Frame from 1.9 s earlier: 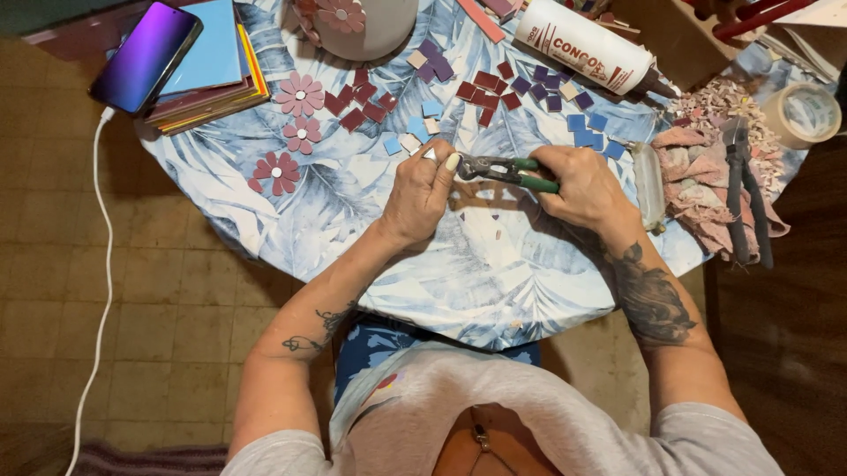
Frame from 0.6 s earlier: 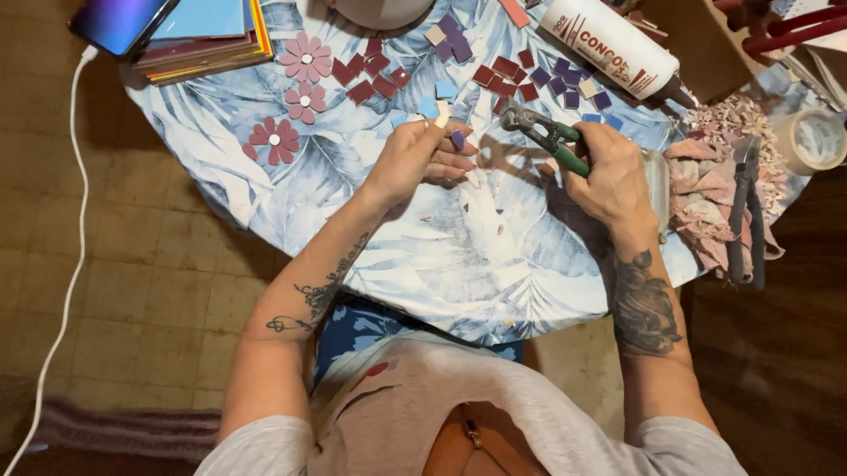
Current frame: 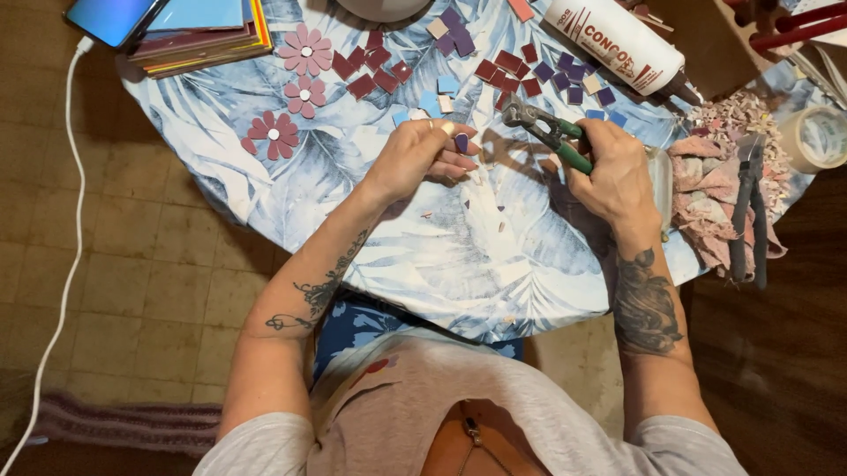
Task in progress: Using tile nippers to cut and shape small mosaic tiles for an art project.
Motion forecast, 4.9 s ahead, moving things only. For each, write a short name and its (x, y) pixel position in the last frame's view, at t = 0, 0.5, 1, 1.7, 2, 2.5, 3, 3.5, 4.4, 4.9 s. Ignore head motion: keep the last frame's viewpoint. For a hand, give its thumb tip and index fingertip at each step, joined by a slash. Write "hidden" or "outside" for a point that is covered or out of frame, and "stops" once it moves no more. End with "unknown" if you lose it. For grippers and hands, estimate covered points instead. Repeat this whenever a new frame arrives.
green-handled tile nippers: (545, 131) (546, 134) (523, 149) (518, 153) stops
left hand: (448, 132)/(474, 133) (464, 149)/(472, 134) (462, 136)/(469, 120) (473, 139)/(473, 127) stops
right hand: (567, 150)/(575, 133) (562, 149)/(573, 131) (543, 160)/(553, 141) (535, 168)/(543, 142) (537, 168)/(543, 141) (538, 166)/(541, 145) (543, 167)/(548, 158) (535, 166)/(540, 143) (541, 163)/(547, 160) (535, 166)/(540, 145)

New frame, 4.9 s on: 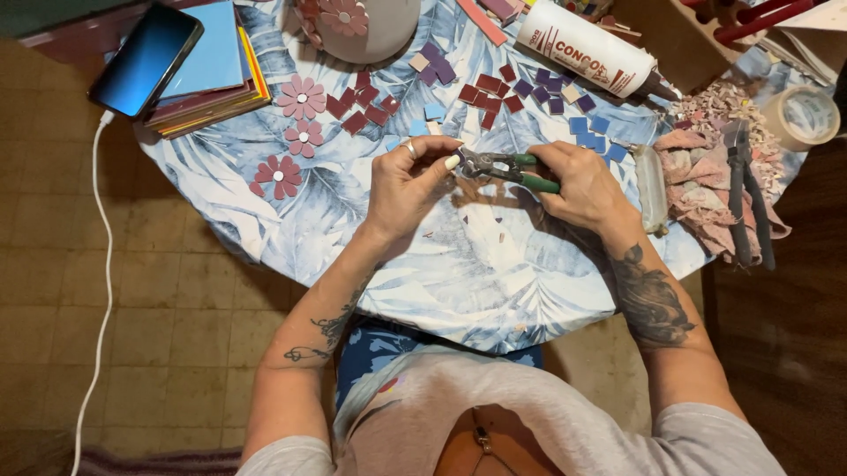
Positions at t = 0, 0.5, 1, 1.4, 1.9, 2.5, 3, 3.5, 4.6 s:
green-handled tile nippers: (506, 168) (507, 168) (508, 168) (515, 159) (525, 146) (529, 145) (536, 145) (544, 136) (550, 129)
purple petal-shaped tile: (457, 155) (458, 155) (457, 156) (451, 152) (456, 151) (451, 134) (438, 110) (457, 125) (345, 155)
left hand: (458, 161)/(461, 145) (459, 163)/(464, 146) (459, 162)/(462, 147) (448, 157)/(452, 141) (450, 154)/(442, 147) (445, 148)/(443, 133) (443, 149)/(435, 111) (459, 161)/(456, 126) (353, 197)/(342, 156)
right hand: (525, 177)/(527, 156) (525, 175)/(527, 156) (531, 173)/(536, 166) (530, 167)/(536, 151) (540, 157)/(545, 142) (543, 154)/(554, 136) (548, 151)/(552, 135) (555, 141)/(567, 124) (572, 157)/(569, 117)

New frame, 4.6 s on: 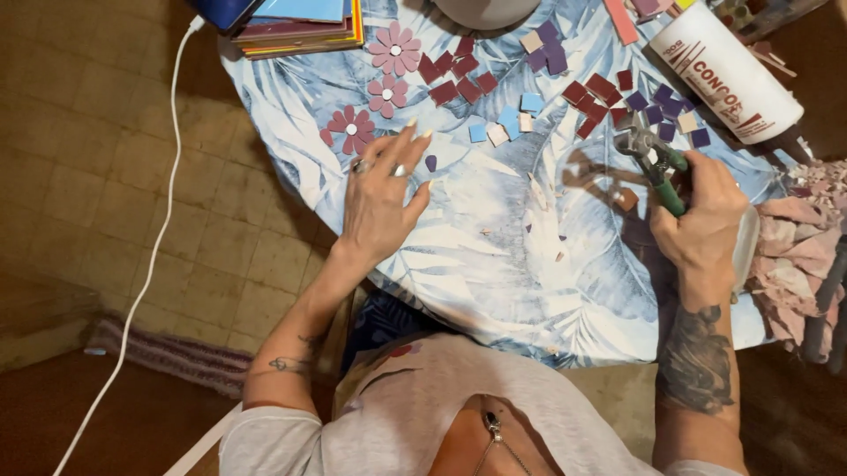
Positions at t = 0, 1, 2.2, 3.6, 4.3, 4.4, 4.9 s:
green-handled tile nippers: (652, 163) (667, 163) (647, 124) (654, 119) (631, 137) (635, 135) (733, 95)
purple square tile: (557, 62) (557, 62) (547, 153) (493, 201) (568, 187) (567, 182) (629, 148)
left hand: (425, 180)/(427, 137) (481, 128)/(475, 97) (542, 158)/(556, 151) (504, 194)/(516, 190) (566, 195)/(573, 179) (546, 204)/(562, 169) (527, 58)/(568, 18)
right hand: (665, 200)/(679, 157) (674, 189)/(700, 153) (666, 168)/(658, 124) (650, 158)/(664, 119) (568, 193)/(579, 168) (574, 189)/(583, 165) (645, 148)/(658, 133)

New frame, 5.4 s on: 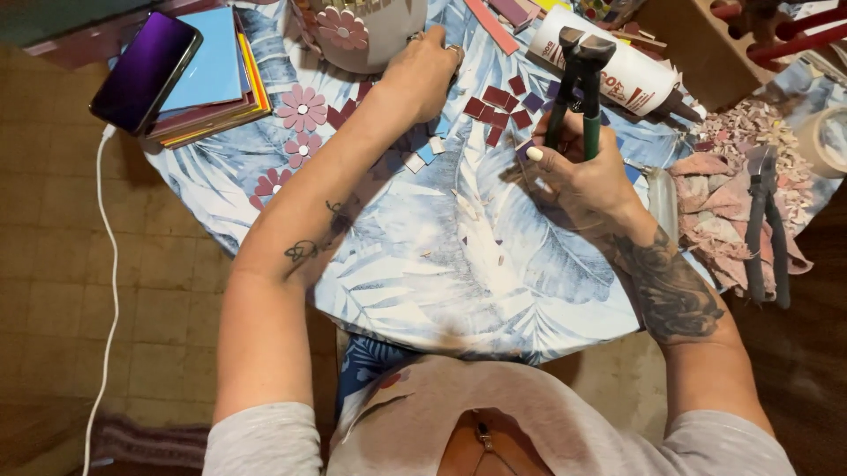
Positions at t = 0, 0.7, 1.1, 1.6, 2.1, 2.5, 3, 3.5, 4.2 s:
green-handled tile nippers: (578, 93) (567, 96) (566, 102) (558, 103) (552, 106) (554, 104) (546, 110) stops
purple square tile: (525, 151) (524, 154) (526, 152) (522, 155) (518, 159) (519, 162) (516, 166) stops
purple tile with beige back: hidden hidden hidden hidden hidden (452, 232) (444, 265) stops
purple tile with beige back: (421, 88) (421, 88) (421, 88) (421, 88) (421, 88) (421, 88) (421, 88) (437, 169) (453, 253)
left hand: (423, 80)/(445, 67) (452, 88)/(458, 56) (438, 95)/(460, 59) (455, 82)/(448, 71) (415, 72)/(443, 61) (454, 213)/(461, 220) (434, 193)/(454, 198) (408, 85)/(399, 97) (450, 238)/(446, 244)
right hand: (528, 150)/(535, 134) (530, 151)/(532, 142) (532, 150)/(531, 141) (533, 152)/(527, 144) (527, 155)/(533, 157) (521, 160)/(525, 153) (521, 163)/(525, 162) stops

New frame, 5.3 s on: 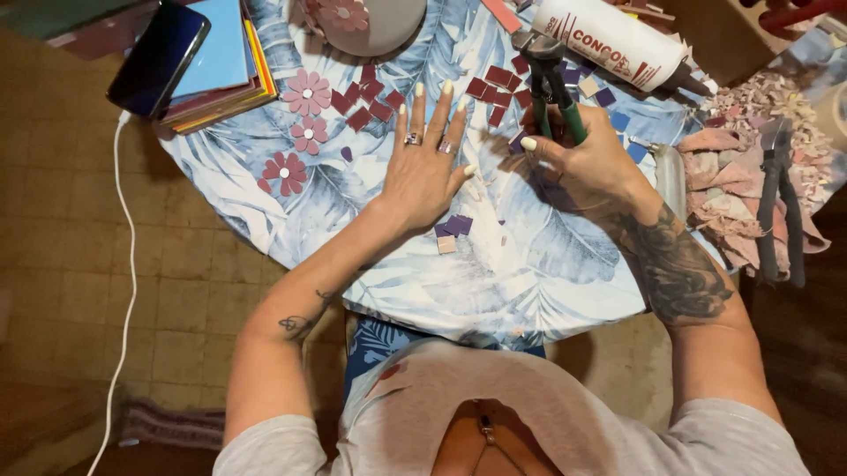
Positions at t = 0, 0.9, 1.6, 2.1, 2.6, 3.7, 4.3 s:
light blue square tile: hidden (404, 110) (412, 89) hidden hidden hidden hidden
light blue square tile: hidden hidden (473, 77) (471, 57) stops
left hand: (473, 167)/(463, 106) (510, 124)/(456, 67) (484, 148)/(447, 94) (478, 137)/(454, 73) (484, 151)/(458, 91) (497, 120)/(464, 49) (493, 126)/(471, 65)
right hand: (521, 143)/(535, 145) (528, 138)/(531, 129) (530, 142)/(533, 126) (531, 137)/(536, 132) stops

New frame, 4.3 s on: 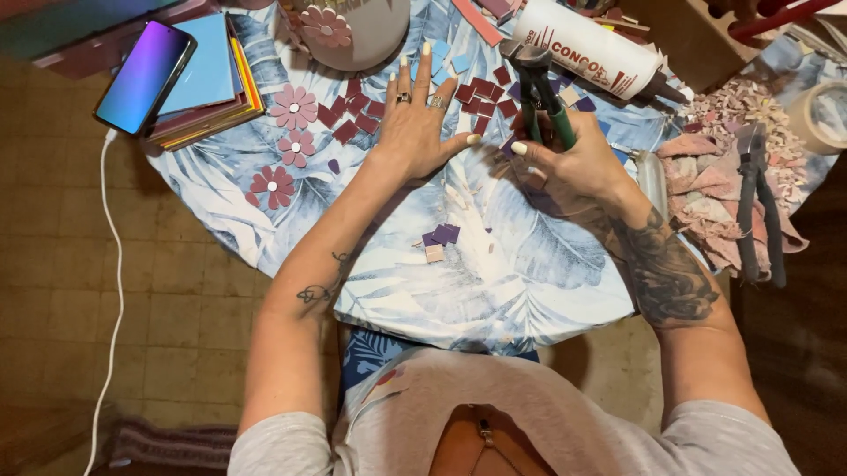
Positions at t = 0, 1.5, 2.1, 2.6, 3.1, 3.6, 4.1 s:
green-handled tile nippers: (539, 94) (574, 67) (503, 134) (491, 150) stops
purple square tile: (511, 147) (530, 131) (445, 155) (420, 137) (423, 139) (426, 140) (427, 144)
left hand: (478, 135)/(454, 77) (505, 142)/(473, 75) (443, 161)/(449, 155) (412, 139)/(420, 127) (413, 140)/(421, 128) (421, 144)/(423, 130) (420, 149)/(421, 126)
right hand: (514, 145)/(522, 146) (531, 128)/(534, 116) (495, 180)/(486, 157) (523, 170)/(511, 136) (518, 166)/(518, 133) stops

